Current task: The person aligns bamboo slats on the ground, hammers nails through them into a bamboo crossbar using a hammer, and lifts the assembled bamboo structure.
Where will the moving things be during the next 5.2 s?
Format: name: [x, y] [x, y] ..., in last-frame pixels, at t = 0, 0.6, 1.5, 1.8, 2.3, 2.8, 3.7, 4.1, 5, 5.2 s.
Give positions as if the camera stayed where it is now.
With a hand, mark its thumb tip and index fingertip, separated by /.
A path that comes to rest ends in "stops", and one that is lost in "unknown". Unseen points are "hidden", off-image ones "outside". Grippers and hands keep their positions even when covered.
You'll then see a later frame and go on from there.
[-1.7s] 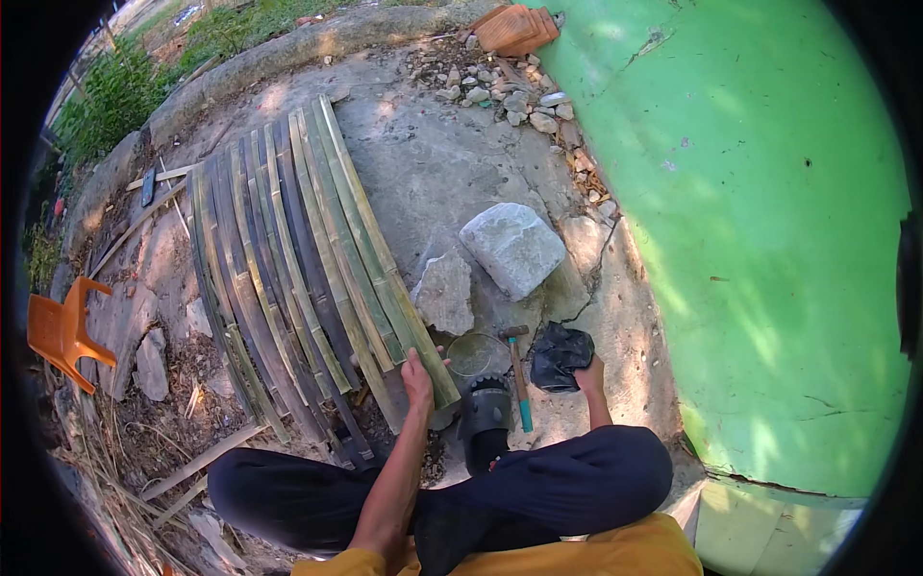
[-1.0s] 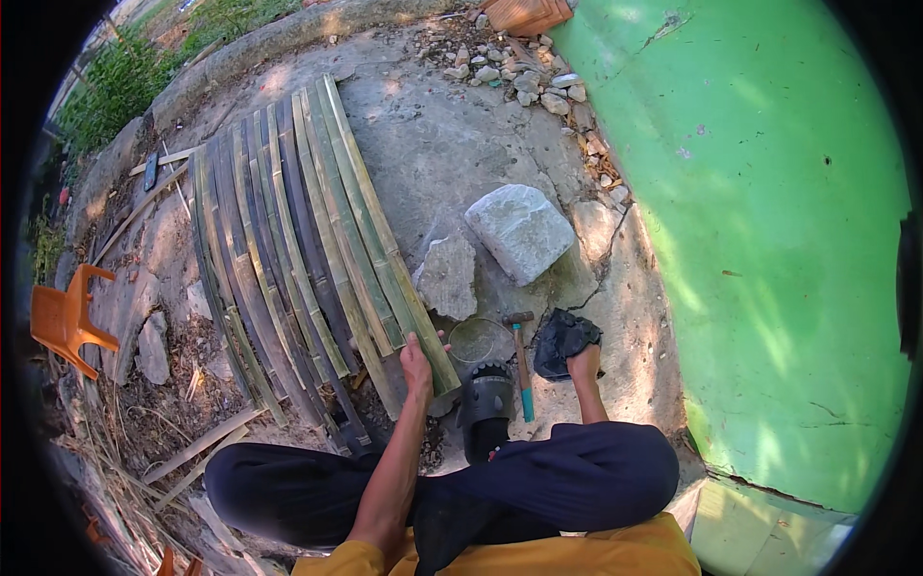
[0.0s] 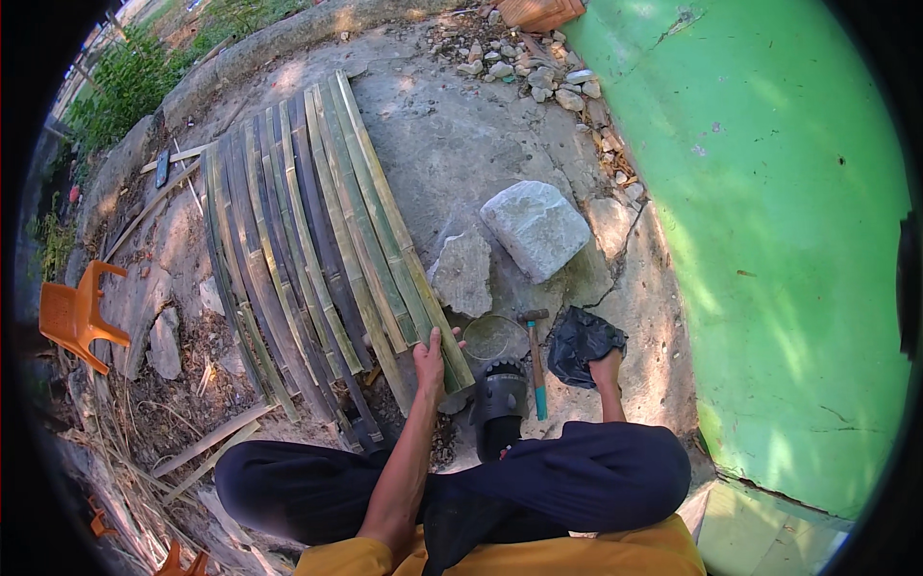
right hand: [588, 345]/[599, 334] [605, 352]/[601, 346] [566, 343]/[570, 327] [558, 330]/[565, 326] [560, 315]/[563, 315] [563, 326]/[560, 319] [567, 331]/[567, 329] [628, 351]/[628, 349] [595, 345]/[604, 345] [589, 346]/[602, 347]

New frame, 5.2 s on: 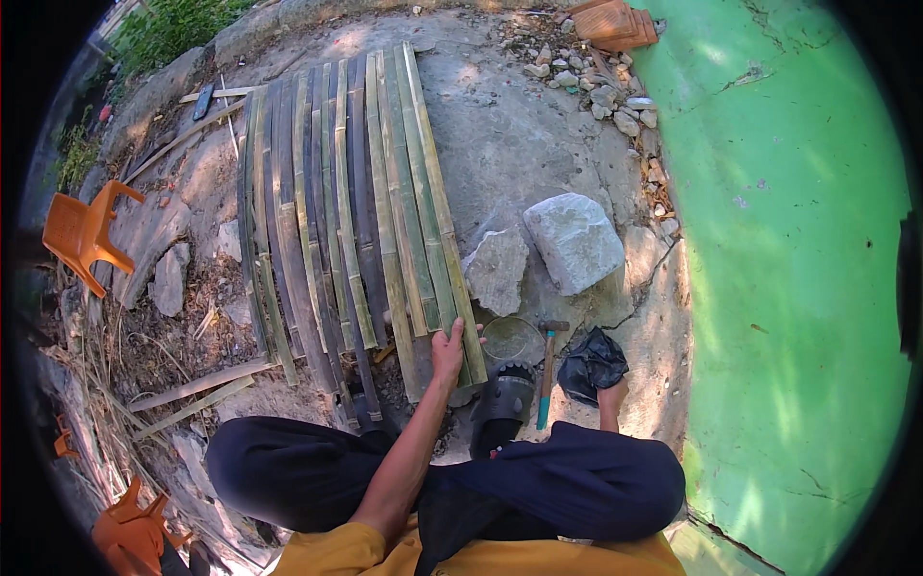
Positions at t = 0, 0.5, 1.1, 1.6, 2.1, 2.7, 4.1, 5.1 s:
left hand: [459, 314]/[470, 316] [457, 314]/[469, 320] [455, 315]/[460, 320] [458, 315]/[465, 322] [464, 318]/[467, 326] [415, 198]/[417, 189] [463, 359]/[467, 357] [466, 357]/[468, 357]
right hand: [599, 366]/[611, 370] [600, 360]/[607, 358] [614, 365]/[620, 366] [668, 363]/[659, 353] [501, 306]/[491, 304] [470, 312]/[489, 297] [477, 345]/[483, 334] [468, 344]/[478, 334]

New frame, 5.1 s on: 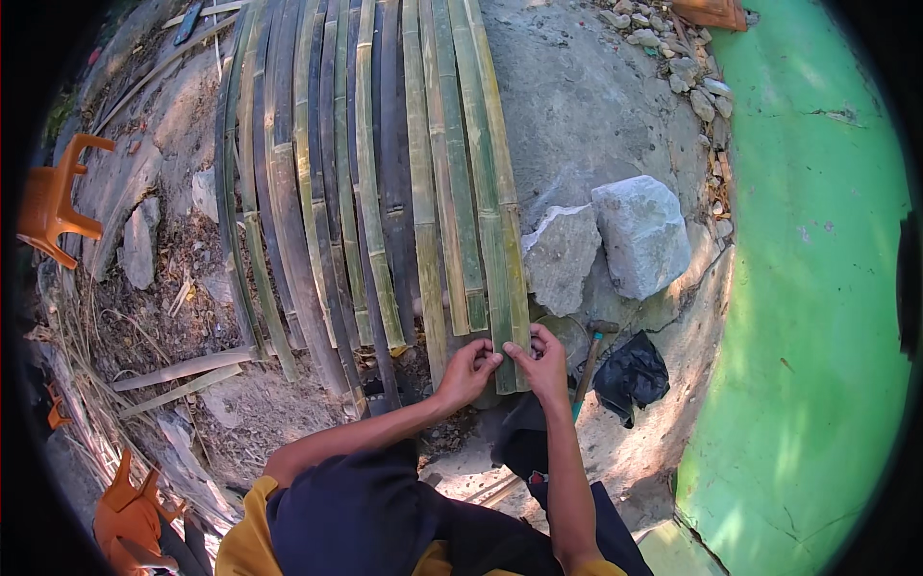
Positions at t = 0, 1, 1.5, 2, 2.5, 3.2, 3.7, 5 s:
left hand: [499, 352]/[500, 350] [492, 353]/[495, 351] [501, 351]/[540, 340] [521, 342]/[566, 334] [525, 338]/[549, 330] [525, 336]/[530, 328] [516, 346]/[535, 326] [518, 328]/[539, 307]
right hand: [507, 342]/[517, 328] [493, 341]/[517, 320] [493, 346]/[515, 319] [495, 350]/[512, 323] [524, 349]/[530, 333] [549, 288]/[554, 275] [518, 279]/[526, 269] [567, 307]/[576, 298]

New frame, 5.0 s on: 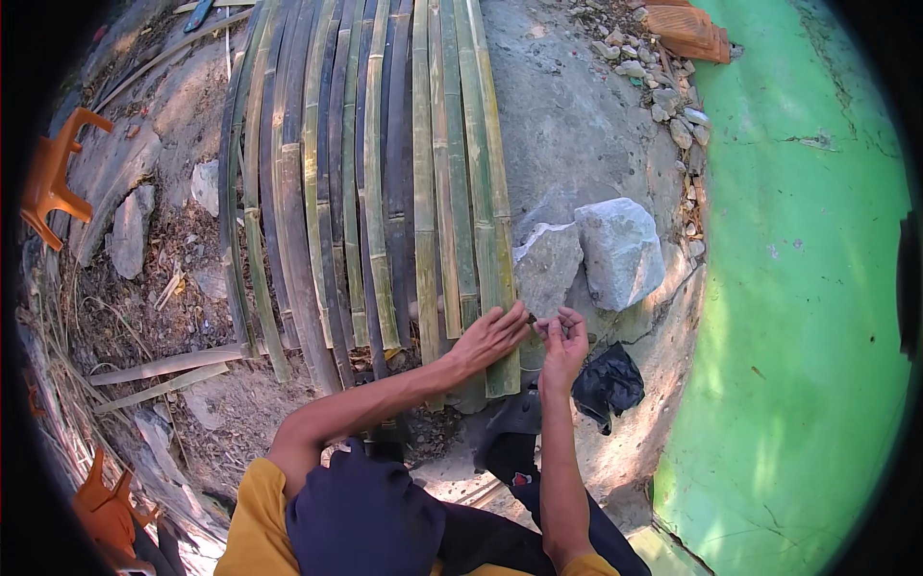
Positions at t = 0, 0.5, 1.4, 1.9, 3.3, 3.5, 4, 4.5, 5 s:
left hand: [502, 336]/[522, 317] [497, 338]/[518, 329] [482, 331]/[478, 297] [475, 341]/[478, 308] [482, 341]/[489, 281] [482, 332]/[489, 282] [480, 301]/[487, 281] [483, 293]/[487, 283] [482, 293]/[486, 287]
right hand: [551, 315]/[559, 307] [476, 374]/[474, 360] [463, 374]/[463, 362] [461, 376]/[459, 367] [496, 296]/[505, 292] [495, 295]/[503, 294] [497, 295]/[500, 291] [498, 294]/[499, 288] [530, 308]/[542, 298]

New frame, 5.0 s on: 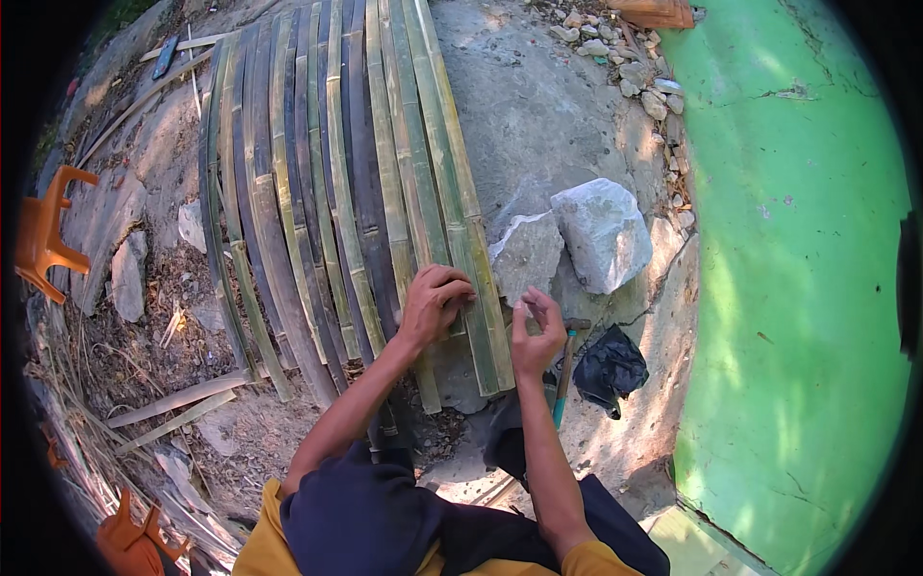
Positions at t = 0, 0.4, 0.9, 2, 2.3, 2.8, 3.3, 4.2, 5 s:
hammer with teal grip: [565, 373] [567, 370] [556, 330] [514, 324] [513, 329] [495, 332] [506, 331] [525, 343] [511, 327]
right hand: [515, 302]/[527, 290] [566, 350]/[581, 344] [549, 332]/[556, 319] [507, 331]/[517, 308] [502, 336]/[512, 314] [495, 335]/[506, 317] [498, 330]/[505, 316] [501, 328]/[522, 314] [510, 319]/[511, 314]

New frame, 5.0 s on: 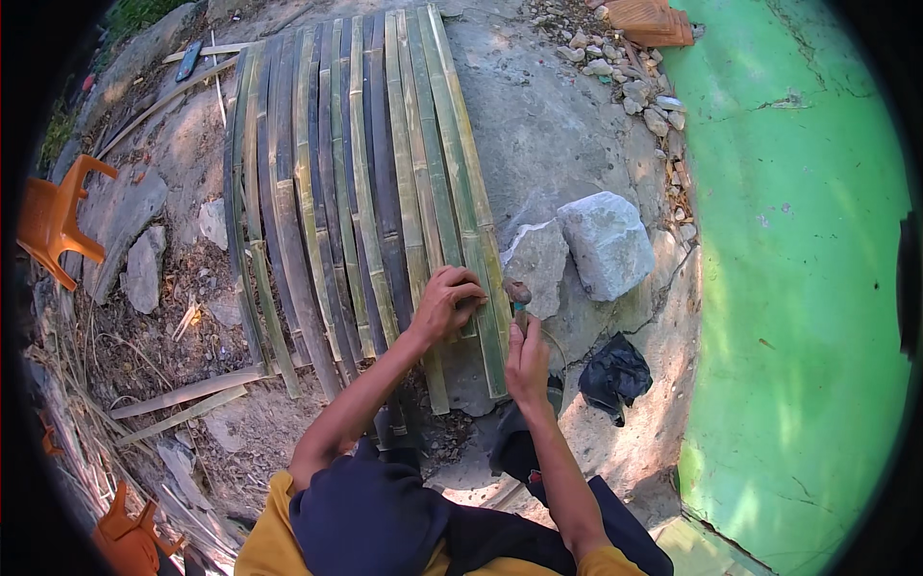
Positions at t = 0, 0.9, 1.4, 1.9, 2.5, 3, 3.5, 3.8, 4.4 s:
hammer with teal grip: [521, 328] [517, 335] [524, 336] [547, 342] [648, 351] [580, 366] [575, 351] [575, 351] hidden
yellowish bamboo slat: [483, 213] [483, 213] [483, 213] [483, 213] [483, 213] [483, 213] [487, 205] [502, 208] [497, 210]
left hand: [477, 297]/[479, 293] [478, 298]/[480, 293] [478, 299]/[478, 293] [466, 289]/[466, 283] [417, 319]/[413, 312] [475, 353]/[475, 350] [490, 392]/[475, 394] [522, 418]/[502, 396] [233, 394]/[235, 398]
right hand: [520, 322]/[520, 318] [510, 329]/[512, 328] [515, 333]/[515, 334] [538, 323]/[544, 325] [628, 336]/[632, 322] [578, 371]/[583, 354] [508, 345]/[500, 343] [519, 350]/[509, 344] [524, 358]/[512, 343]

